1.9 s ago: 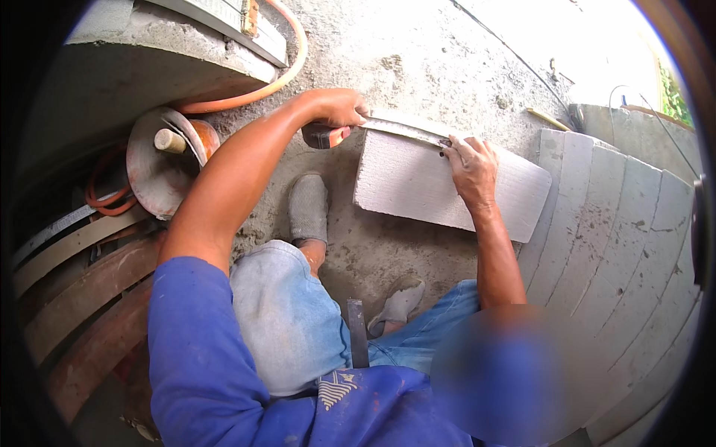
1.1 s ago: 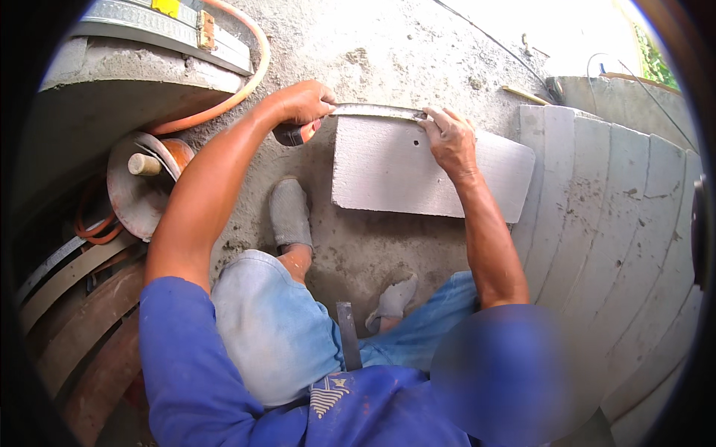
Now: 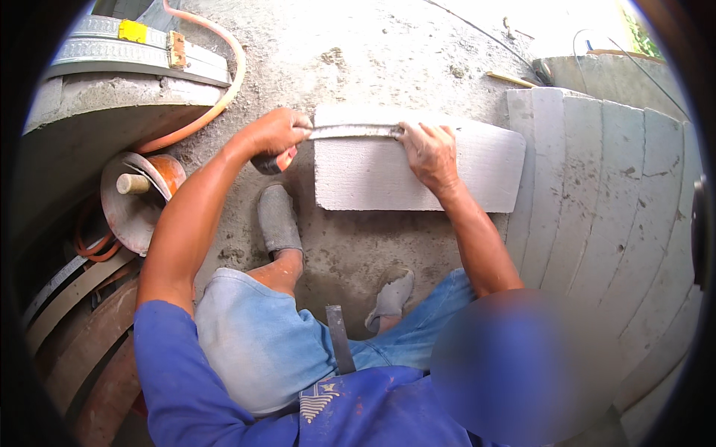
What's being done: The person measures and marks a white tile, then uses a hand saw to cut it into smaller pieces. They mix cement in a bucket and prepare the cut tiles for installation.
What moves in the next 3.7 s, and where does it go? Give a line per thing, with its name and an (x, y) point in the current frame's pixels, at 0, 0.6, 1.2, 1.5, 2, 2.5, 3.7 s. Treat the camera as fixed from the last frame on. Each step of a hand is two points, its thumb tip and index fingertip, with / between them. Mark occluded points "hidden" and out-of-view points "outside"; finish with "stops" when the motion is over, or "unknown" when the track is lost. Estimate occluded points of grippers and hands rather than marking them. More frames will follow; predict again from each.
orange and black tape measure: (273, 161) (272, 188) (283, 255) (326, 255) (384, 219) (445, 269) hidden
left hand: (309, 137)/(305, 140) (307, 164)/(306, 164) (329, 251)/(323, 235) (378, 241)/(381, 203) (329, 233)/(332, 200) (335, 260)/(335, 178) unknown
right hand: (401, 134)/(402, 125) (399, 165)/(399, 154) (406, 231)/(406, 218) (371, 239)/(371, 210) (372, 239)/(412, 181) (425, 318)/(471, 242) unknown

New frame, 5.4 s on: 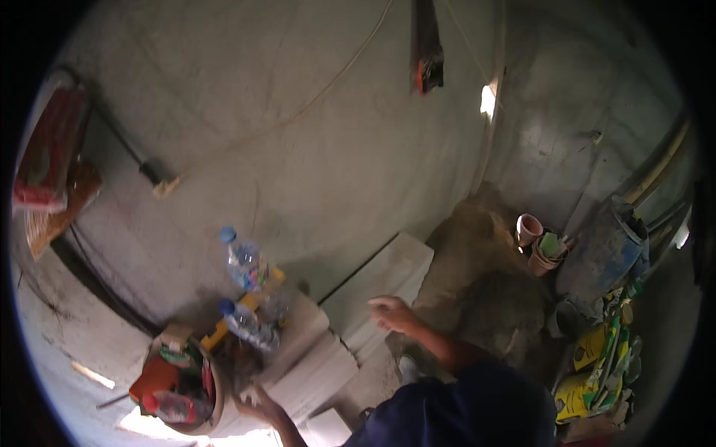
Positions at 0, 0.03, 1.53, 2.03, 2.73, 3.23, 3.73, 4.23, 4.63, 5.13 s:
yellow-handled hand saw: hidden hidden (413, 36) (413, 36) (429, 38) (432, 34) (433, 33) (435, 34) (433, 34) (425, 32)
black-handled hand saw: (428, 45) (428, 45) (464, 37) (455, 41) (487, 50) (495, 49) stops
white electrical cord: (324, 89) (324, 89) (324, 89) outside outside outside hidden hidden hidden outside
left hand: (255, 388)/(237, 389) (255, 394)/(238, 396) (374, 37)/(376, 19) (375, 8)/outside outside outside outside outside outside outside
right hand: (370, 313)/(367, 304) (383, 297)/(380, 290) (442, 66)/(440, 57) (430, 70)/(430, 68) (447, 65)/(441, 65) (453, 65)/(447, 64) stops

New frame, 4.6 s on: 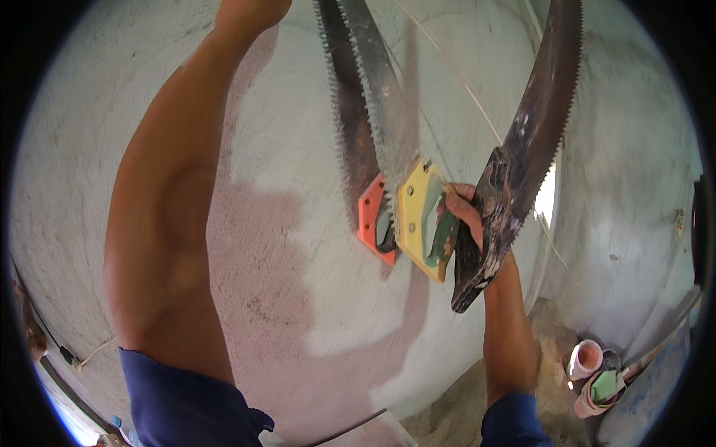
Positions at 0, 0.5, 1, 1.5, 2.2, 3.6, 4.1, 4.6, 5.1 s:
yellow-handled hand saw: (392, 125) (376, 124) (376, 122) (380, 118) (383, 114) (355, 135) (219, 209) (183, 292) (172, 323)
black-handled hand saw: (520, 162) (522, 145) (526, 136) (534, 136) (537, 132) (528, 141) (444, 103) (444, 98) (446, 106)
white electrical cord: hidden outside hidden hidden hidden (268, 54) stops
left hand: outside outside outside outside outside (361, 79)/(341, 90) (283, 265)/(284, 262) (252, 377)/(258, 367) (241, 400)/(245, 393)
right hand: (448, 191)/(440, 193) (444, 195)/(439, 190) (445, 196)/(441, 190) (442, 194)/(437, 190) (443, 190)/(439, 182) (433, 221)/(425, 216) (464, 181)/(464, 173) (462, 169)/(462, 166) (464, 180)/(467, 176)

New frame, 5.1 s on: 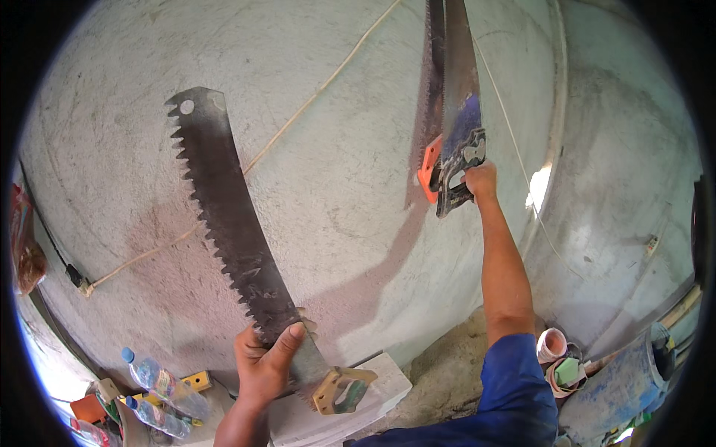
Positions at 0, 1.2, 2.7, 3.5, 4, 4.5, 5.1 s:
yellow-handled hand saw: (252, 259) (246, 368) outside outside outside outside outside
left hand: (300, 327)/(302, 322) (280, 393)/(287, 386) outside outside outside outside outside

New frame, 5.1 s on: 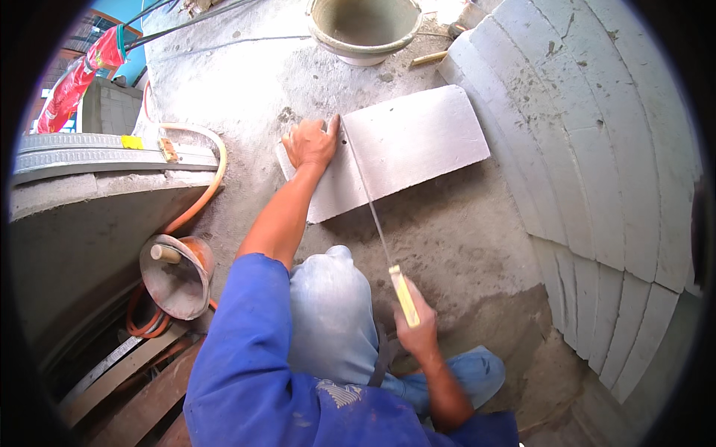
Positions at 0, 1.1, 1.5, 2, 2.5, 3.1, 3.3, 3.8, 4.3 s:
yellow-handled hand saw: (378, 229) (370, 203) (369, 201) (372, 207) (388, 242) (377, 203) (393, 238) (393, 242) (382, 218)
left hand: (336, 121)/(321, 130) (326, 120)/(316, 132) (325, 121)/(317, 133) (324, 126)/(315, 136) (322, 119)/(313, 129) stops
right hand: (397, 302)/(407, 276) (401, 286)/(404, 259) (397, 274)/(400, 248) (403, 286)/(406, 262) (415, 324)/(422, 299) (410, 285)/(412, 263) (420, 321)/(423, 298) (420, 317)/(422, 295) (408, 295)/(412, 271)

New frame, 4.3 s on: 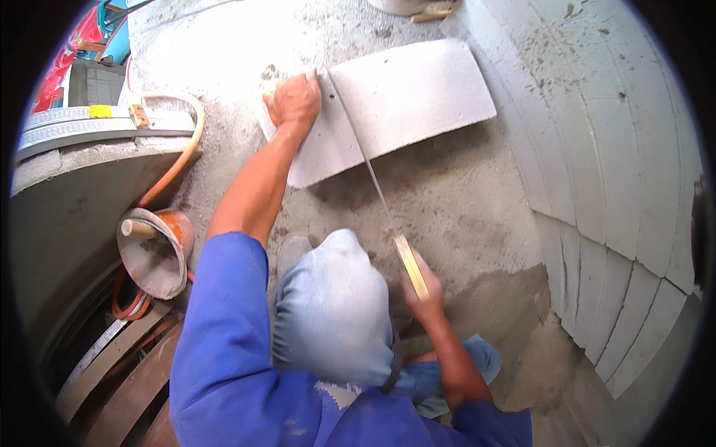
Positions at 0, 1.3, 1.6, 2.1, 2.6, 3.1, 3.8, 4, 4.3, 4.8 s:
white rectangular block tile: (380, 110) (377, 112) (377, 107) (362, 55) (362, 40) (355, 50) (362, 50) (356, 51) (351, 54) (349, 45)
yellow-handled hand saw: (375, 184) (388, 221) (422, 224) (409, 164) (371, 146) (372, 161) (367, 147) (344, 120) (347, 133) (338, 94)
left hand: (315, 76)/(307, 87) (324, 110)/(304, 94) (317, 185)/(321, 129) (274, 79)/(266, 62) (290, 91)/(279, 37) (298, 102)/(280, 44) (299, 98)/(286, 43) (294, 99)/(281, 45) (297, 99)/(284, 46) (297, 95)/(287, 46)
right hand: (403, 272)/(408, 245) (420, 332)/(429, 309) (445, 351)/(459, 326) (423, 302)/(442, 272) (407, 289)/(423, 250) (421, 311)/(435, 269) (408, 266)/(415, 227) (391, 243)/(399, 202) (396, 243)/(403, 205) (396, 205)/(399, 172)

